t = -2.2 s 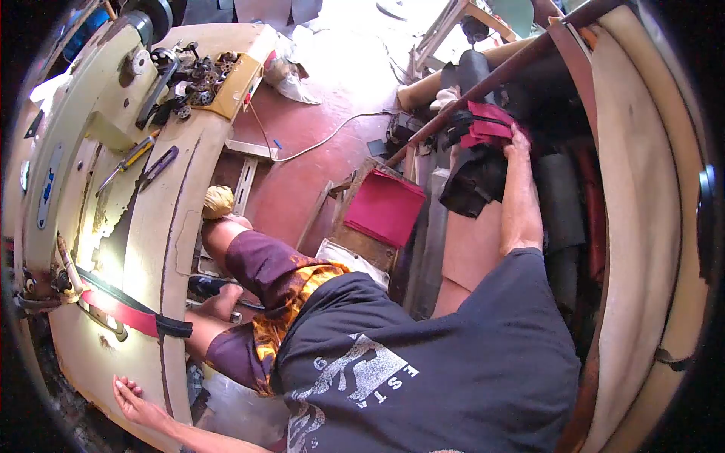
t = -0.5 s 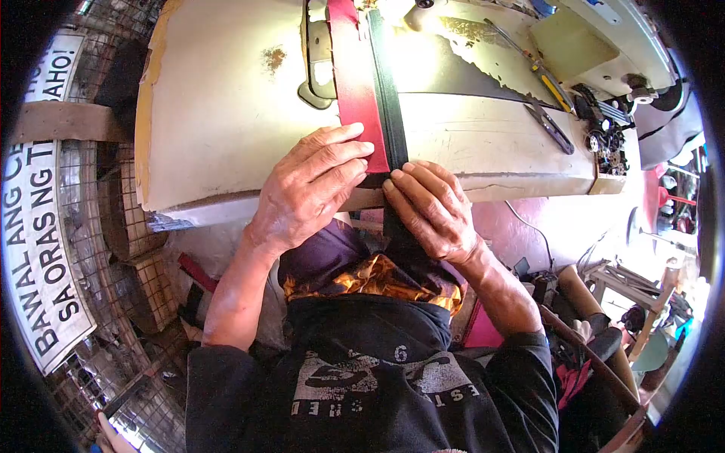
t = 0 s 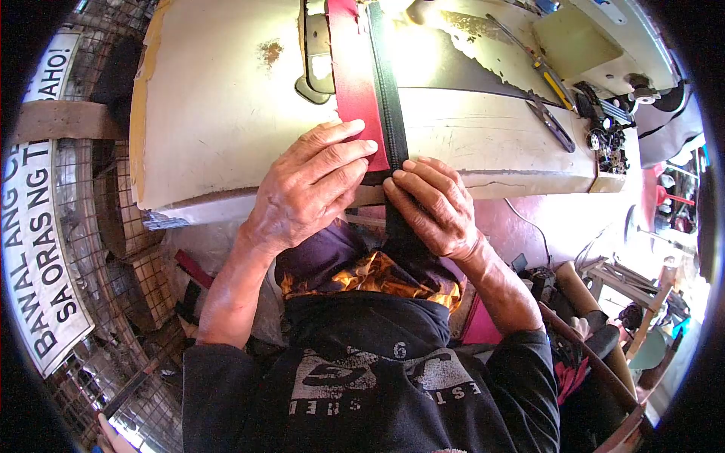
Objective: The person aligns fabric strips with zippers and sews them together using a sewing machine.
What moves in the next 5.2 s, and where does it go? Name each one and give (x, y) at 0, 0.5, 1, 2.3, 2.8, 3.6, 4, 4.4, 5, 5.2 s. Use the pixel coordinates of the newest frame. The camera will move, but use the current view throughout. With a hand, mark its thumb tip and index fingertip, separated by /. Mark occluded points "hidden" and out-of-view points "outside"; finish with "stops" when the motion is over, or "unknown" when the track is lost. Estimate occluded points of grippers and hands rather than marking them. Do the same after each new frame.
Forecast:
red fabric strip: (355, 77) (351, 69) (352, 63) (347, 30) (348, 31) (345, 22) outside outside stops
black zipper: (389, 100) (387, 88) (387, 83) (380, 52) (380, 54) (377, 43) (375, 25) outside outside outside
left hand: (350, 173)/(363, 164) (353, 162)/(364, 140) (370, 143)/(377, 96) (355, 125)/(367, 94) (347, 123)/(367, 107) (333, 123)/(365, 104) (334, 83)/(356, 67) (328, 51)/(352, 36) (345, 24)/(345, 13) (348, 27)/(352, 14)
right hand: (404, 214)/(388, 185) (412, 220)/(392, 187) (413, 225)/(392, 189) (401, 179)/(378, 124) (403, 180)/(381, 130) (410, 172)/(381, 126) (404, 132)/(374, 90) (398, 94)/(371, 55) unknown

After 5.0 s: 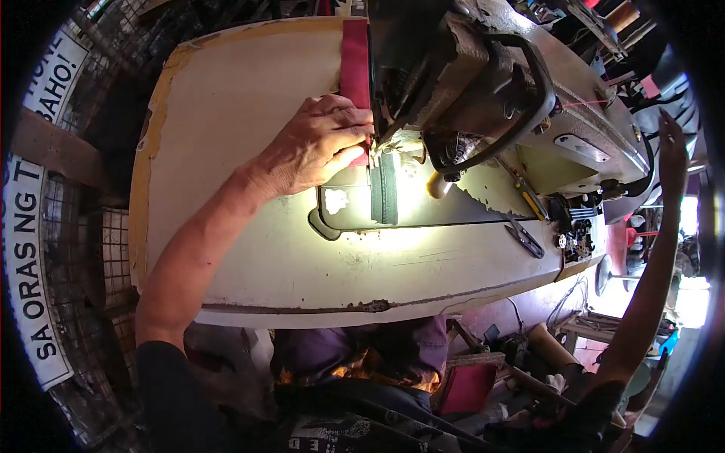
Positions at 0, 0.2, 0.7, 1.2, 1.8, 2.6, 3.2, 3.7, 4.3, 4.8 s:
red fabric strip: (356, 86) (355, 86) (349, 84) (264, 197) (266, 175) (264, 162) (263, 165) (272, 130) (269, 131) (265, 121)
black zipper: (377, 113) (378, 105) (374, 99) (266, 168) (290, 147) (290, 133) (293, 131) (288, 110) (288, 111) (277, 101)
left hand: (359, 154)/(360, 141) (361, 157)/(365, 141) (356, 154)/(362, 135) (341, 189)/(333, 164) (347, 196)/(367, 181) (346, 183)/(365, 161) (330, 169)/(334, 146) (202, 169)/(197, 140) (199, 168)/(197, 137) (197, 159)/(197, 128)
right hand: (665, 124)/(663, 109) (636, 121)/(633, 104) (646, 147)/(647, 129) (663, 160)/(664, 153) (636, 105)/(634, 106) (634, 108)/(633, 107) (620, 110)/(617, 96) (588, 241)/(592, 229) (489, 251)/(496, 243) (496, 251)/(500, 246)

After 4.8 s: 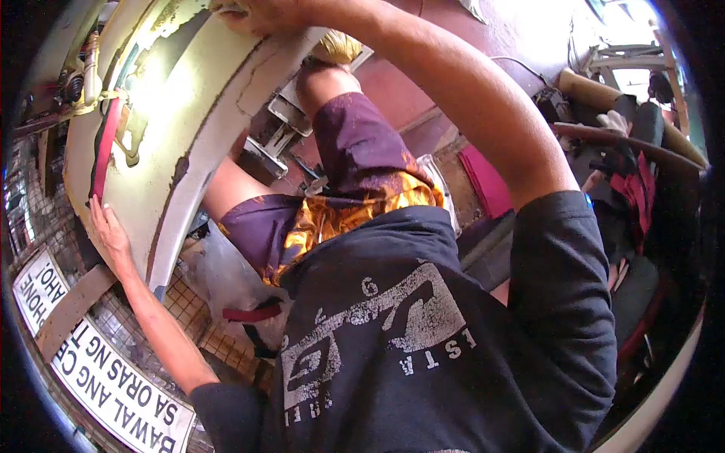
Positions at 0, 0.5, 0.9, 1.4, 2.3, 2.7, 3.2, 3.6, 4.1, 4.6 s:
red fabric strip: (105, 147) (106, 144) (108, 144) (104, 162) stops
red fabric strip: (252, 314) (252, 314) (252, 314) (252, 314) (252, 314) (242, 318) (250, 317) (145, 356) (113, 190) (107, 181)
left hand: (104, 204)/(93, 193) (104, 202)/(94, 191) (106, 203)/(95, 191) (112, 199)/(91, 198) (223, 337)/(225, 338) (252, 308)/(247, 320) (251, 322)/(253, 323) (149, 357)/(145, 355) (125, 198)/(115, 175) (127, 138)/(121, 123)
right hand: (230, 19)/(234, 11) (231, 20)/(232, 11) (228, 19)/(229, 8) (226, 15)/(212, 6) outside outside outside outside (155, 133)/(130, 131) (148, 133)/(125, 116)

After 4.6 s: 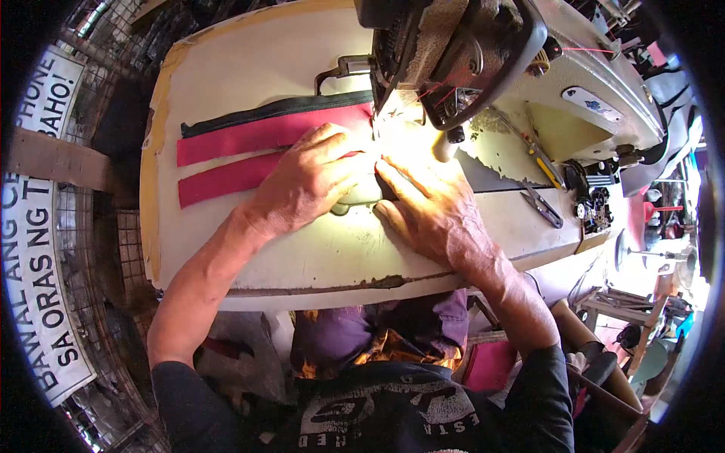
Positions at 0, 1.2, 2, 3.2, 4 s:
red fabric strip: (270, 170) (253, 155) (261, 148) stops
black zipper: hidden hidden (236, 346) (182, 359) (291, 373)
left hand: (358, 183)/(370, 162) (341, 191)/(348, 165) (239, 340)/(235, 346) (191, 360)/(195, 360) (219, 368)/(219, 358)
right hand: (384, 212)/(382, 166) (503, 211)/(499, 195) (510, 191)/(505, 178) (499, 200)/(495, 186) (437, 333)/(434, 319)

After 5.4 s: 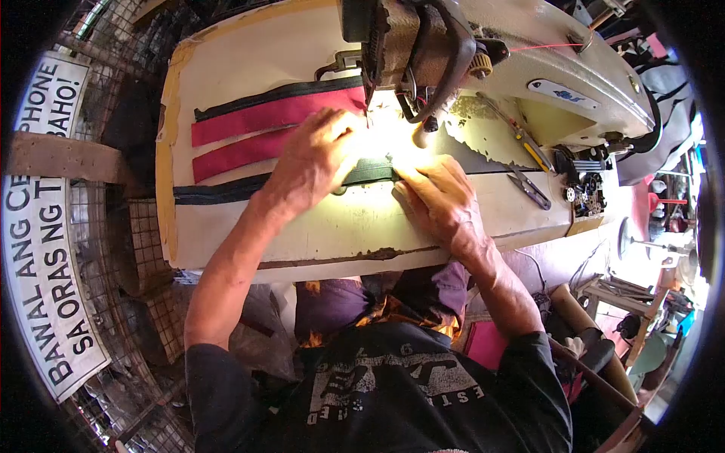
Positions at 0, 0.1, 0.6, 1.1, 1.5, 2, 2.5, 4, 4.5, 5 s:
black zipper: (278, 183) (280, 182) (281, 179) (282, 170) (287, 171) (273, 163) stops
left hand: (357, 154)/(365, 142) (366, 171)/(373, 155) (364, 167)/(368, 149) (360, 141)/(364, 129) (355, 150)/(360, 140) (356, 157)/(362, 143) (353, 162)/(364, 145) (355, 160)/(367, 138) stops
right hand: (403, 187)/(400, 166) (409, 184)/(406, 165) (400, 190)/(393, 163) (386, 180)/(380, 147) (382, 176)/(380, 149) (384, 173)/(384, 144) (389, 180)/(383, 149) (385, 181)/(376, 151) (384, 179)/(376, 151) (386, 191)/(376, 154)

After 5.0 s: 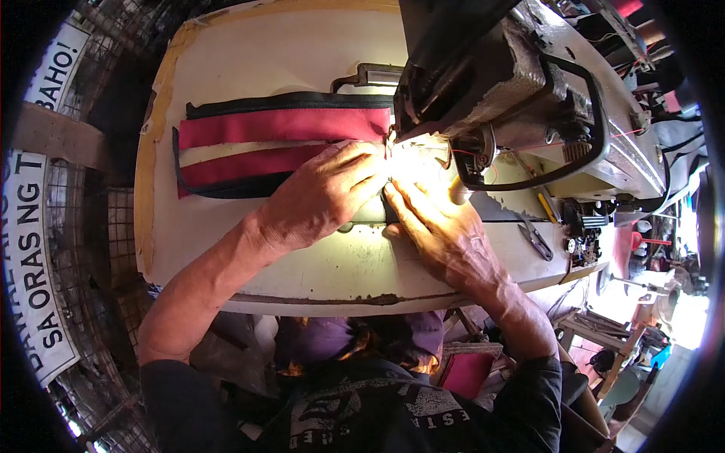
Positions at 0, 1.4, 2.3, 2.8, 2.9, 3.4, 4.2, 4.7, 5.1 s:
red fabric strip: (280, 160) (280, 138) (384, 250) (379, 238) (378, 235) (386, 246) (377, 247) (379, 240) (374, 239)
black zipper: (270, 186) (267, 163) (401, 270) (400, 257) (400, 254) (405, 258) (406, 260) (406, 252) (402, 255)
left hand: (367, 198)/(389, 169) (365, 177)/(382, 154) (391, 217)/(396, 194) (367, 199)/(383, 168) (360, 203)/(380, 173) (374, 223)/(390, 195) (352, 211)/(388, 192) (354, 203)/(388, 178) (364, 203)/(388, 181)
right hand: (397, 233)/(392, 192) (656, 164)/(655, 141) (624, 217)/(634, 204) (399, 225)/(399, 193) (398, 225)/(399, 193) (404, 223)/(400, 190) (399, 228)/(400, 200) (401, 227)/(399, 200) (397, 231)/(400, 191)

